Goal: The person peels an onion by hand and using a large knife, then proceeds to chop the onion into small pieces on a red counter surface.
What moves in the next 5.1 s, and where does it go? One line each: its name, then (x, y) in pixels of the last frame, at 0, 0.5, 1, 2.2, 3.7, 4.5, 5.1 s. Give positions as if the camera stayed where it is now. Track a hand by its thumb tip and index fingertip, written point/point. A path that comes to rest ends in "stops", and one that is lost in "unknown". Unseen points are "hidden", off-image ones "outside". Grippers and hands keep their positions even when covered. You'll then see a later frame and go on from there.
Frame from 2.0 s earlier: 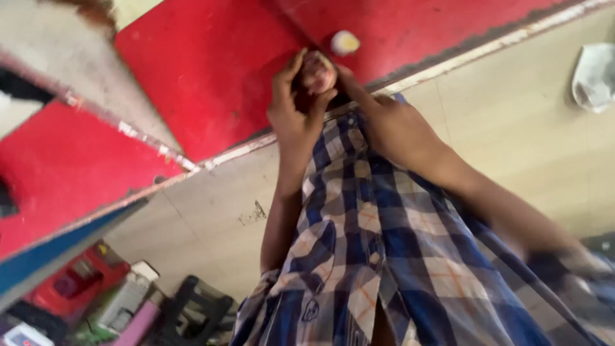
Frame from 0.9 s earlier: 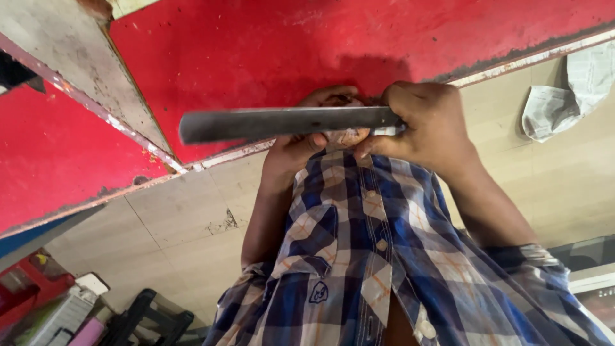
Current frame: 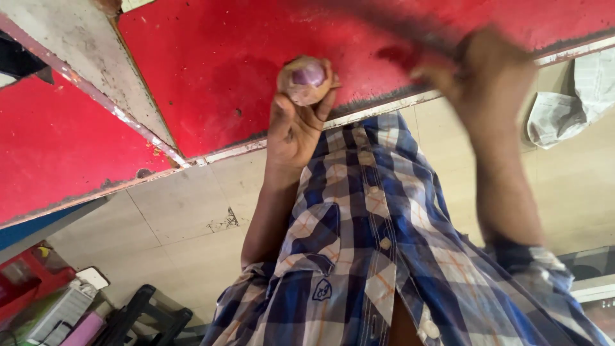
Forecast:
red onion: (305, 80) (341, 103) (328, 74) (334, 83) (346, 99) (338, 91) (353, 104)
large knife with blue handle: (408, 29) (307, 109) (354, 107) (301, 135) (333, 85) (488, 13) (327, 73)
left hand: (277, 101)/(303, 56) (312, 115)/(349, 101) (296, 92)/(331, 64) (337, 107)/(326, 61) (335, 130)/(342, 84) (300, 117)/(350, 75) (359, 139)/(350, 88)
right hand: (412, 82)/(453, 75) (348, 140)/(391, 101) (349, 134)/(386, 130) (338, 143)/(369, 131) (368, 133)/(418, 98) (498, 33)/(456, 65) (365, 143)/(416, 104)

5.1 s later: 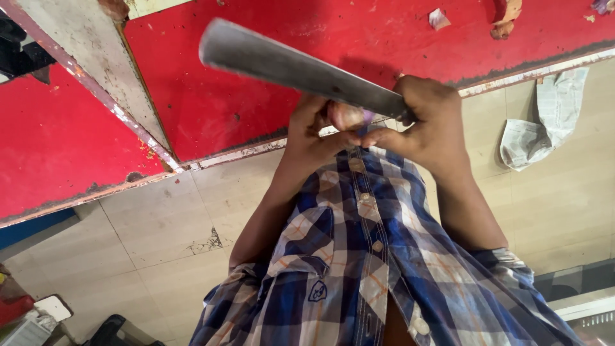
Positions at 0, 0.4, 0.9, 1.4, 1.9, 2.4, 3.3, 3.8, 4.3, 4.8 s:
red onion: (350, 111) (341, 109) (347, 108) (312, 82) (331, 105) (340, 105) hidden hidden outside (403, 54)
large knife with blue handle: (327, 80) (314, 80) (357, 54) (398, 34) (292, 108) (308, 90) (532, 28) (570, 65) (555, 112) (463, 45)
left hand: (354, 144)/(347, 96) (358, 124)/(335, 91) (350, 136)/(343, 84) (312, 105)/(300, 59) (341, 137)/(318, 82) (358, 133)/(335, 86) (307, 55)/(300, 42) unknown
right hand: (361, 148)/(409, 114) (344, 132)/(389, 126) (368, 107)/(381, 111) (401, 71)/(404, 86) (341, 145)/(378, 103) (354, 118)/(386, 110) outside/(530, 20) (519, 106)/(498, 122) (503, 146)/(485, 154) (445, 112)/(447, 113)

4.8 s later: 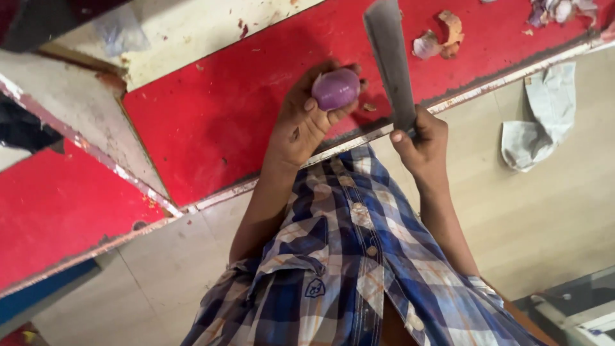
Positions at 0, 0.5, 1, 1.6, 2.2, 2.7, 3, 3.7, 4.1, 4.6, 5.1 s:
red onion: (336, 89) (317, 122) (282, 120) (300, 117) (315, 140) (294, 104) (288, 117) (308, 118) (312, 111) (307, 124) (298, 120)
large knife with blue handle: (396, 72) (368, 72) (336, 81) (311, 86) (302, 155) (328, 187) (386, 40) (286, 110) (287, 109) (304, 86) (374, 61)
left hand: (317, 106)/(331, 61) (302, 142)/(315, 84) (277, 128)/(283, 86) (271, 122)/(299, 88) (319, 180)/(324, 115) (268, 114)/(308, 94) (277, 124)/(301, 100) (280, 123)/(312, 98) (284, 119)/(314, 94) (292, 139)/(308, 88) (267, 137)/(302, 96)
right hand: (392, 130)/(400, 129) (366, 137)/(385, 130) (339, 136)/(352, 129) (329, 144)/(353, 129) (338, 166)/(371, 134) (356, 161)/(382, 148) (387, 83)/(416, 83) (315, 142)/(363, 124) (318, 132)/(362, 126) (326, 129)/(353, 130) (357, 112)/(394, 110)

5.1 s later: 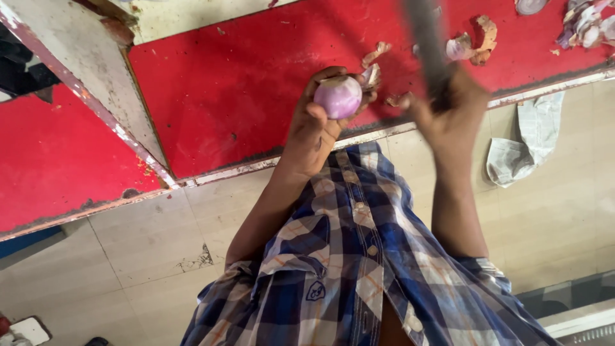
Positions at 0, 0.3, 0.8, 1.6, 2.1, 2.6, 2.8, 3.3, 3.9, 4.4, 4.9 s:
red onion: (338, 97) (347, 107) (336, 91) (350, 116) (332, 94) (333, 90) (336, 93) (356, 107) (351, 93) (348, 104) (362, 117)
large knife with blue handle: (429, 46) (328, 76) (310, 126) (316, 94) (304, 184) (398, 40) (411, 43) (332, 92) (324, 154) (396, 64) (336, 93)
left hand: (306, 110)/(343, 73) (327, 125)/(345, 78) (301, 89)/(336, 76) (316, 110)/(353, 102) (299, 76)/(347, 87) (288, 79)/(346, 73) (294, 80)/(351, 77) (335, 94)/(357, 112) (325, 77)/(361, 103) (311, 82)/(355, 90) (341, 95)/(372, 102)
right hand: (401, 98)/(434, 103) (349, 138)/(397, 121) (341, 147)/(371, 144) (355, 149)/(400, 112) (341, 174)/(368, 158) (399, 92)/(442, 99) (401, 90)/(433, 103) (354, 134)/(404, 110) (354, 158)/(391, 149) (396, 115)/(445, 117) (366, 148)/(406, 115)

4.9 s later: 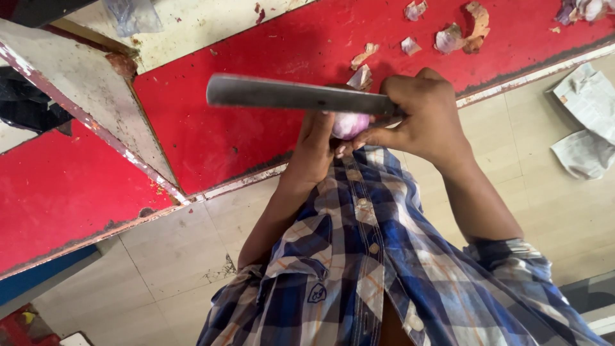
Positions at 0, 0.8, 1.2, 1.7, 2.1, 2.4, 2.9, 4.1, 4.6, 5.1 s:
red onion: (350, 119) (352, 139) (342, 118) (352, 134) (341, 119) (327, 110) (350, 128) (351, 139) (352, 140) (329, 101)
large knife with blue handle: (322, 99) (324, 141) (329, 185) (329, 142) (318, 186) (394, 60) (329, 142) (326, 147) (330, 129) (306, 189)
left hand: (325, 101)/(358, 103) (334, 113)/(363, 122) (319, 92)/(353, 108) (329, 99)/(354, 124) (317, 89)/(348, 113) (289, 82)/(334, 102) (335, 95)/(360, 128) (331, 102)/(364, 133) (343, 99)/(370, 130) (300, 81)/(331, 93)
right hand: (356, 149)/(394, 112) (367, 167)/(396, 130) (367, 180)/(404, 159) (358, 171)/(395, 127) (352, 177)/(384, 160) (396, 118)/(447, 105) (358, 159)/(390, 128) (364, 160)/(393, 142) (368, 145)/(400, 143) (352, 180)/(373, 169)

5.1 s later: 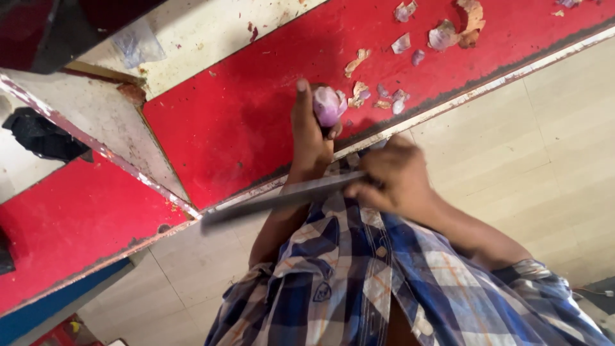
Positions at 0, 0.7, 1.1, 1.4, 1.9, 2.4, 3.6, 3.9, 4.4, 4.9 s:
red onion: (328, 106) (343, 119) (313, 92) (337, 111) (338, 113) (348, 117) (338, 113) (313, 96) (340, 121) (315, 92)
large knife with blue handle: (307, 193) (323, 77) (359, 49) (353, 64) (308, 138) (326, 94) (300, 118) (304, 203) (310, 106) (306, 193)
left hand: (297, 88)/(330, 98) (313, 112)/(342, 91) (266, 82)/(305, 86) (316, 95)/(331, 92) (315, 93)/(338, 98) (327, 95)/(343, 94) (313, 95)/(340, 97) (284, 83)/(321, 82) (312, 94)/(344, 98) (286, 84)/(317, 86)
right hand: (352, 183)/(373, 171) (346, 126)/(379, 126) (387, 93)/(419, 105) (368, 127)/(412, 100) (339, 154)/(374, 134) (352, 134)/(396, 113) (332, 142)/(372, 126) (340, 193)/(368, 172) (343, 154)/(388, 122) (341, 176)/(376, 159)

